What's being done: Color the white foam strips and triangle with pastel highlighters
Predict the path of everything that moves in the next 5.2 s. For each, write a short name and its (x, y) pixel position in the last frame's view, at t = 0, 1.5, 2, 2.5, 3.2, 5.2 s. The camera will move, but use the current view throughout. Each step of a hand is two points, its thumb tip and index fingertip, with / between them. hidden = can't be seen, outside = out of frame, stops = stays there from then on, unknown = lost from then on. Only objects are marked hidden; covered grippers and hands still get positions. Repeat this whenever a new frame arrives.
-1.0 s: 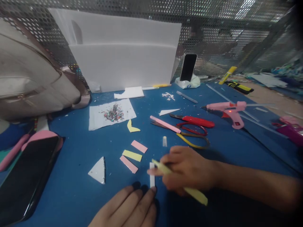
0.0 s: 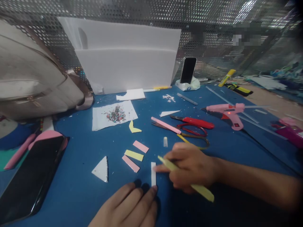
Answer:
pastel yellow highlighter: (186, 178) (178, 161) (178, 164) (179, 167) (179, 169) (177, 163)
right hand: (171, 187)/(169, 182) (167, 160)/(164, 165) (165, 162)/(170, 167) (165, 166)/(172, 171) (164, 168)/(172, 173) (161, 162)/(168, 167)

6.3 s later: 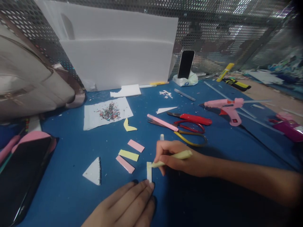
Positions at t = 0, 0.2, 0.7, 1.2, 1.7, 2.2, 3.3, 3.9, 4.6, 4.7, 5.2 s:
right hand: (156, 162)/(162, 168) (156, 163)/(162, 169) (157, 161)/(162, 167) (158, 157)/(163, 166) (157, 161)/(165, 167) (157, 162)/(164, 167) (157, 155)/(163, 165) stops

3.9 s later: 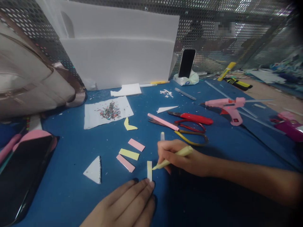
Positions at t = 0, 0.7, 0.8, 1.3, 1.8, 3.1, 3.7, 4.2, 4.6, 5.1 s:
pastel yellow highlighter: (173, 158) (172, 156) (171, 156) (171, 156) (172, 157) (173, 155) (172, 155) (173, 155) (171, 152) (171, 152)
right hand: (157, 155)/(164, 167) (158, 154)/(162, 164) (157, 155)/(161, 164) (157, 154)/(162, 163) (158, 153)/(163, 164) (158, 150)/(165, 163) stops

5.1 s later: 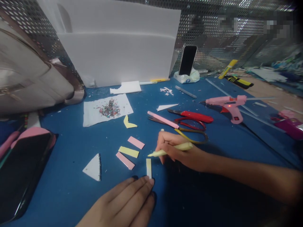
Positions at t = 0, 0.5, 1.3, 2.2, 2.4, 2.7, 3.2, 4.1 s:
pastel yellow highlighter: (171, 150) (171, 151) (172, 150) (171, 152) (173, 155) (172, 155) (173, 157) (173, 161)
right hand: (159, 147)/(164, 158) (158, 146)/(165, 157) (160, 144)/(166, 158) (158, 151)/(165, 161) (157, 152)/(164, 161) (158, 154)/(165, 161) (158, 155)/(165, 162) (158, 161)/(164, 165)

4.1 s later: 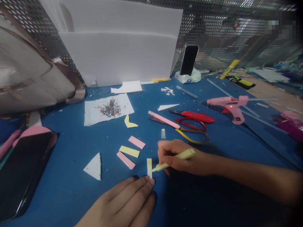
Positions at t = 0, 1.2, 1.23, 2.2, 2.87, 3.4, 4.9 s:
right hand: (159, 161)/(165, 165) (158, 162)/(162, 164) (158, 162)/(162, 164) (158, 161)/(162, 165) (158, 157)/(163, 164) (158, 158)/(162, 164) (158, 151)/(162, 162)

